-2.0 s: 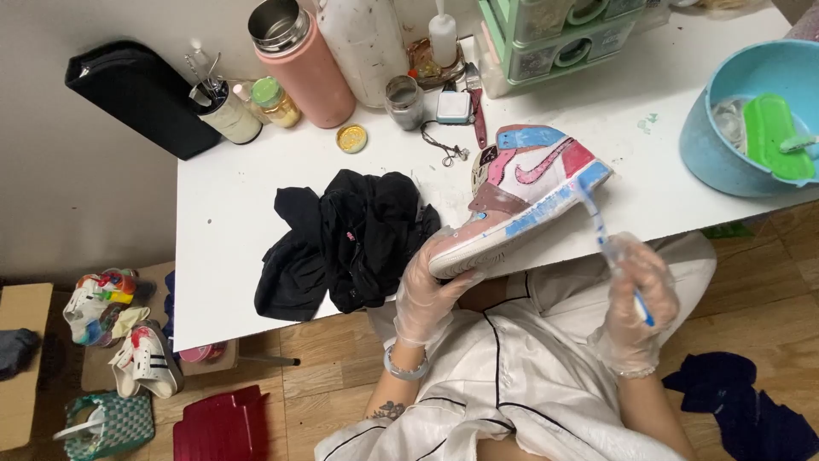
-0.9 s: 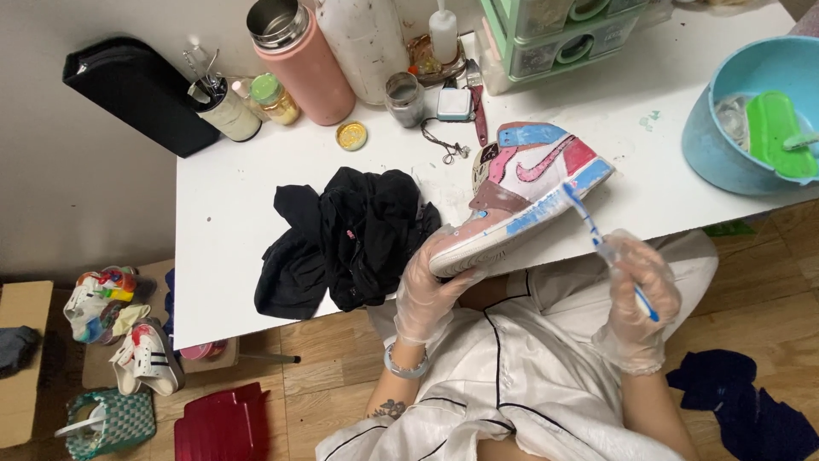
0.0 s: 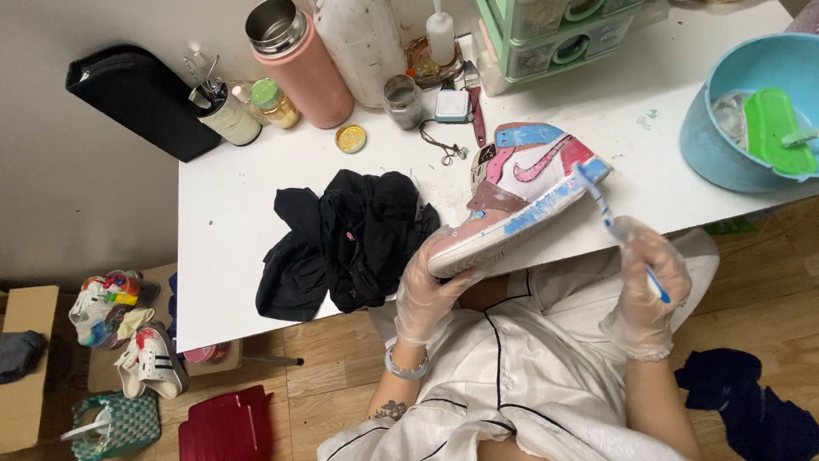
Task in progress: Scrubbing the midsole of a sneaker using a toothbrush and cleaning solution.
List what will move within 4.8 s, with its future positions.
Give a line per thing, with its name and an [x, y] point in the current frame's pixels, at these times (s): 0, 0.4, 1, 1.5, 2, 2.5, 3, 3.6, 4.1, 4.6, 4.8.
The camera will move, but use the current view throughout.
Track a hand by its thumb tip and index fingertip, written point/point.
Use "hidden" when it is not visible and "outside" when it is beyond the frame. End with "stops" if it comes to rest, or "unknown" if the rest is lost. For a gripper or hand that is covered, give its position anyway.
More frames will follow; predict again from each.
blue and white toothbrush: [621, 236] [628, 231] [633, 219] [632, 213] [623, 204] [627, 207] [623, 212] [622, 212] [624, 204] [622, 215] [623, 213]
right hand: [622, 252]/[623, 248] [634, 246]/[637, 238] [645, 232]/[644, 227] [654, 211]/[640, 206] [645, 205]/[637, 201] [651, 208]/[645, 204] [643, 212]/[630, 203] [642, 214]/[633, 204] [644, 208]/[641, 199] [646, 217]/[639, 216] [644, 214]/[636, 206]

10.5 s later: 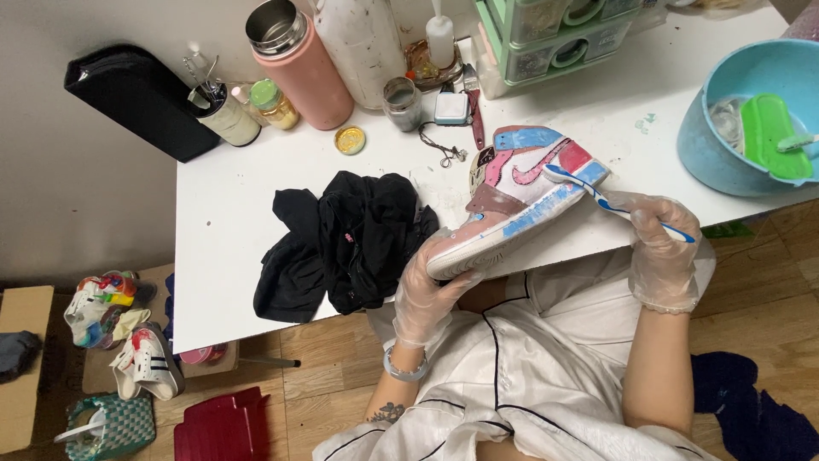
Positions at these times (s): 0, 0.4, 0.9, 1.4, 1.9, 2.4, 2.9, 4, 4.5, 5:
blue and white toothbrush: [617, 209] [618, 215] [617, 212] [619, 212] [619, 211] [617, 205] [617, 203] [642, 161] [643, 145] [629, 164]
left hand: [481, 278]/[452, 240] [481, 278]/[451, 239] [480, 277]/[451, 242] [481, 278]/[453, 241] [466, 363]/[457, 351] [475, 378]/[465, 351] [458, 373]/[471, 347] outside outside [496, 386]/[527, 357]
right hand: [636, 215]/[634, 204] [635, 218]/[632, 211] [636, 215]/[629, 208] [636, 217]/[630, 204] [635, 217]/[633, 207] [636, 211]/[635, 202] [635, 209]/[637, 200] [664, 165]/[662, 157] [665, 150]/[666, 142] [646, 170]/[653, 167]

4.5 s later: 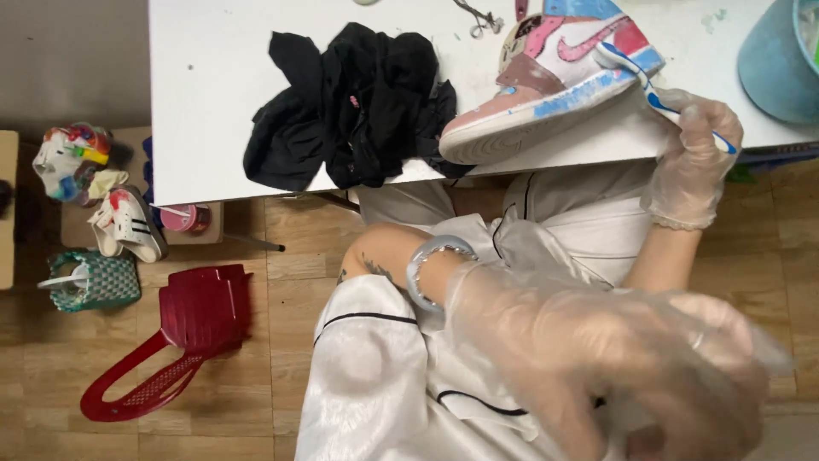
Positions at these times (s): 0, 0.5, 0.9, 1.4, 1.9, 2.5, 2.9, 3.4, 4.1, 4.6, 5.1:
pink, white and blue high-top sneaker: [554, 74] [554, 74] [554, 74] [528, 147] [530, 150] [523, 149] stops
blue and white toothbrush: [664, 106] [647, 128] [642, 150] [632, 172] [630, 169] [626, 170] [618, 184] [604, 192] [614, 190] [608, 192] [598, 202]
left hand: outside [500, 347]/[532, 320] [479, 238]/[425, 179] [482, 238]/[462, 187] [497, 242]/[471, 202] [485, 242]/[463, 203] [476, 230]/[454, 193] [486, 231]/[454, 203] [483, 232]/[459, 197] stops
right hand: [688, 111]/[689, 103] [666, 133]/[674, 131] [664, 156]/[665, 154] [651, 177]/[654, 174] [646, 174]/[651, 169] [645, 178]/[650, 172] [634, 192]/[634, 188] [606, 212]/[605, 201] [619, 203]/[622, 198] [615, 206]/[618, 197] [604, 219]/[610, 205]

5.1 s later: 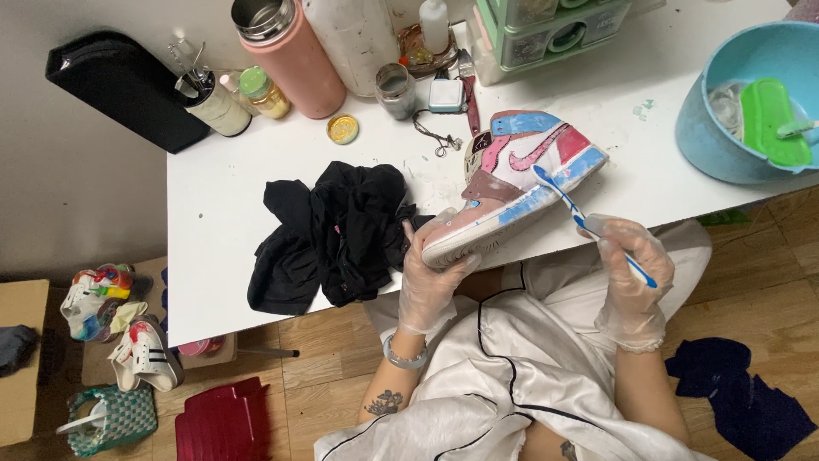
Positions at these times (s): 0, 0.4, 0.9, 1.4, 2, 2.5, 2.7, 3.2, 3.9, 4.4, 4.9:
blue and white toothbrush: [592, 230] [608, 223] [601, 226] [594, 232] [601, 228] [607, 219] [611, 208] [611, 218] stops
right hand: [599, 247]/[605, 233] [614, 235]/[616, 227] [611, 247]/[611, 229] [601, 247]/[606, 232] [607, 239]/[610, 230] [617, 229]/[617, 221] [621, 218]/[623, 212] [622, 226]/[619, 219] [619, 226]/[621, 222] [615, 231]/[618, 228] [622, 226]/[621, 220]

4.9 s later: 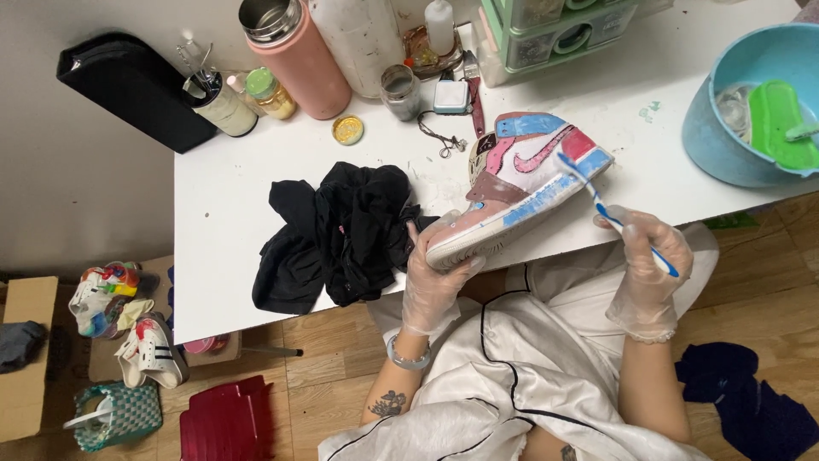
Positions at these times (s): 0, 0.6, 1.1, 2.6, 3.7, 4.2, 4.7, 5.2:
right hand: [625, 228]/[625, 222] [625, 227]/[627, 222] [620, 232]/[621, 225] [621, 231]/[620, 223] [608, 242]/[612, 233] [612, 234]/[613, 228] [625, 234]/[624, 229] [617, 240]/[618, 233]

